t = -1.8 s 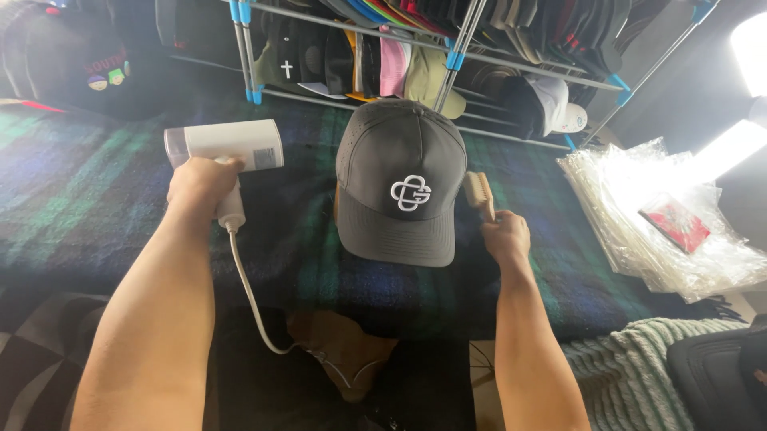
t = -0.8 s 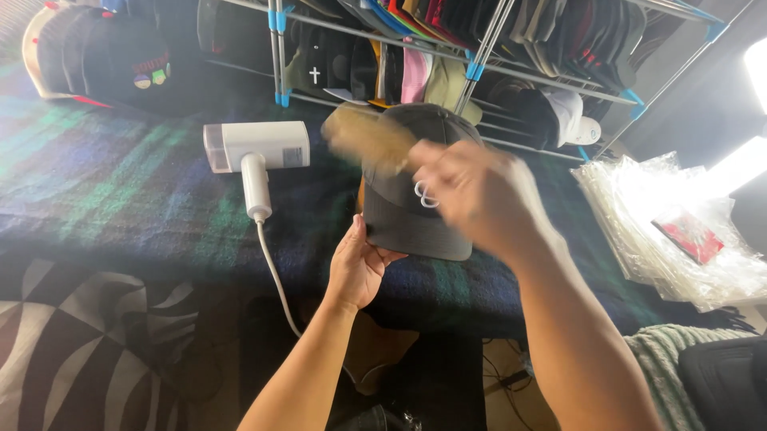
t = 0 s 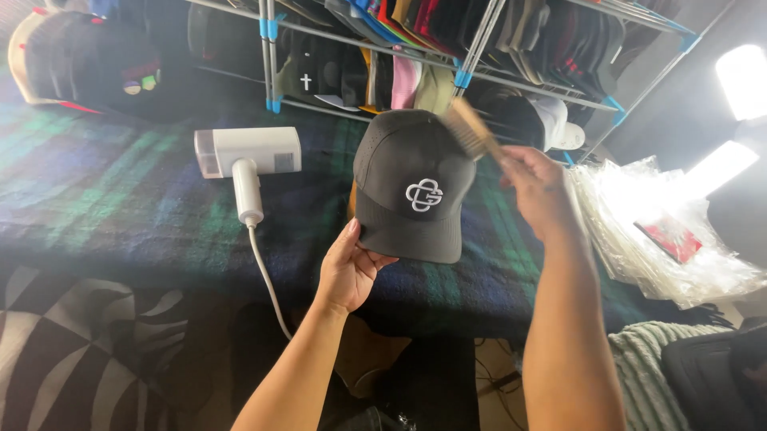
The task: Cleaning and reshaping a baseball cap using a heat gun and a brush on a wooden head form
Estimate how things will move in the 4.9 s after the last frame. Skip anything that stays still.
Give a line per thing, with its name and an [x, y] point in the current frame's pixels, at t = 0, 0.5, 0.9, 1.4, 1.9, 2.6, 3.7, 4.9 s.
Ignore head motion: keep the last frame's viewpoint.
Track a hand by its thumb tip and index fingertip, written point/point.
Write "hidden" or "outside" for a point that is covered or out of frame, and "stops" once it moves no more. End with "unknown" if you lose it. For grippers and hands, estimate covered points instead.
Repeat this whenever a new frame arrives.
wooden brush: [482, 138] [491, 199] [475, 198] [483, 216] [435, 268] [333, 212] [391, 124] [560, 206]
left hand: [351, 224]/[368, 221] [346, 225]/[365, 224] [350, 224]/[366, 221] [347, 227]/[363, 219] [349, 223]/[372, 216] [363, 239]/[363, 229] [386, 130]/[364, 122] [360, 207]/[350, 194]
right hand: [500, 161]/[497, 153] [494, 236]/[498, 218] [477, 200]/[475, 192] [488, 239]/[487, 229] [472, 314]/[460, 298] [372, 276]/[368, 251] [390, 247]/[420, 195] [556, 228]/[565, 214]

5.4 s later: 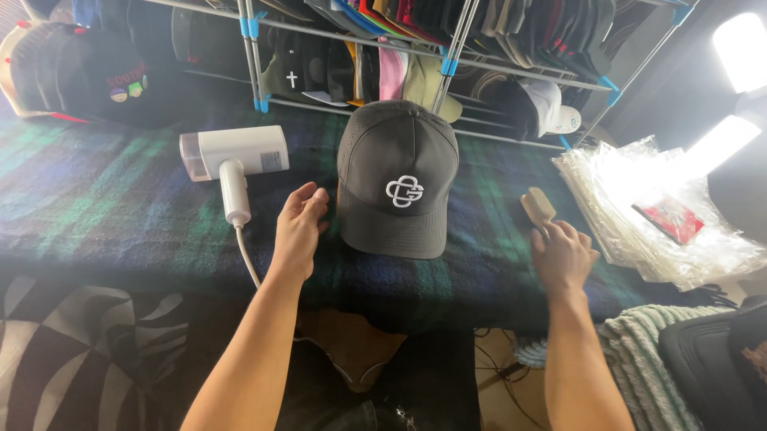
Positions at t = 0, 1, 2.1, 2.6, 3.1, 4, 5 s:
black baseball cap with white logo: [397, 177] [396, 163] [402, 189] [393, 200] [389, 214] [389, 259] [385, 264]
left hand: [322, 191]/[311, 184] [343, 167]/[332, 166] [330, 192]/[317, 165] [328, 211]/[301, 166] [345, 292]/[338, 186] [355, 307]/[370, 280] [298, 278]/[320, 295]
right hand: [532, 234]/[544, 227] [440, 172]/[430, 173] [464, 230]/[516, 165] [425, 273]/[461, 192] [426, 292]/[460, 201] [425, 301]/[400, 277] [456, 296]/[419, 272]

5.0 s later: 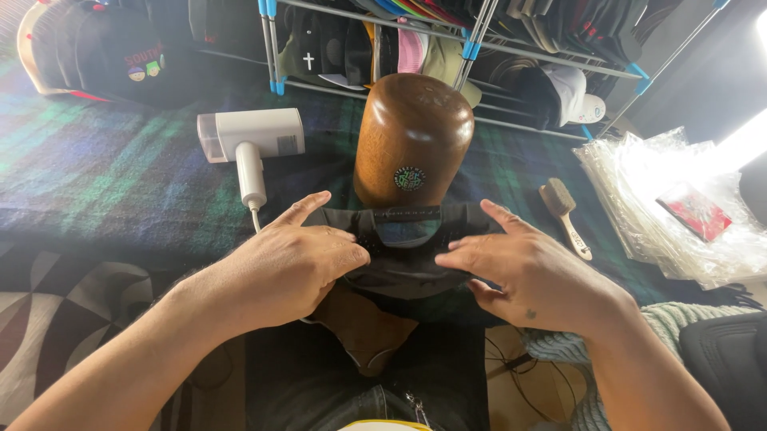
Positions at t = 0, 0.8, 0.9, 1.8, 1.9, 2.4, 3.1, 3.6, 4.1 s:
black baseball cap with white logo: [405, 251] [421, 287] [424, 296] [408, 277] [407, 276] [418, 263] [428, 241] stops
left hand: [317, 262]/[339, 280] [378, 204]/[397, 194] [376, 204]/[389, 188] [352, 194]/[360, 187] [350, 191]/[357, 182] [361, 184]/[367, 173] [363, 208]/[370, 200] [355, 212]/[362, 207] [353, 208]/[359, 200]
right hand: [476, 285]/[439, 260] [509, 228]/[486, 182] [509, 221]/[489, 181] [483, 247]/[473, 216] [487, 240]/[464, 213] [505, 248]/[472, 222] [508, 224]/[481, 204] [498, 229]/[482, 210] [516, 212]/[494, 198]

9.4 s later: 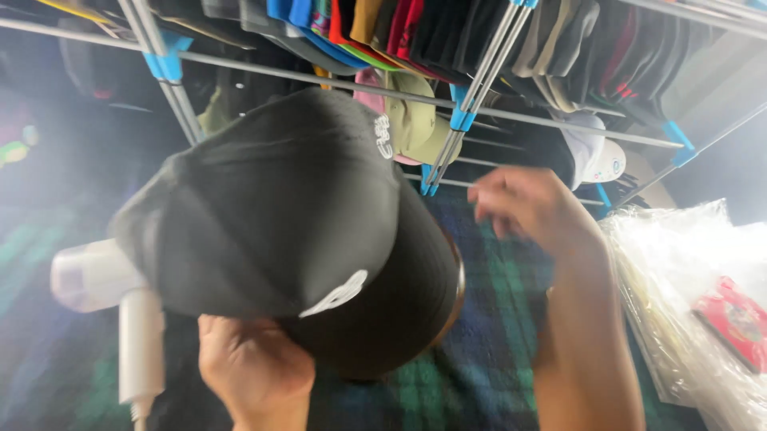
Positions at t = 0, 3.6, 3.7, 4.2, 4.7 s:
black baseball cap with white logo: [294, 227] [420, 116] [421, 108] [425, 112] [412, 115]
left hand: [243, 299]/[234, 300] [202, 343]/[217, 305] [206, 307]/[219, 273] [222, 113]/[188, 62] [213, 88]/[180, 42]
right hand: [487, 203]/[474, 199] [440, 118]/[459, 114] [435, 122]/[459, 111] [432, 113]/[451, 90] [428, 113]/[445, 99]

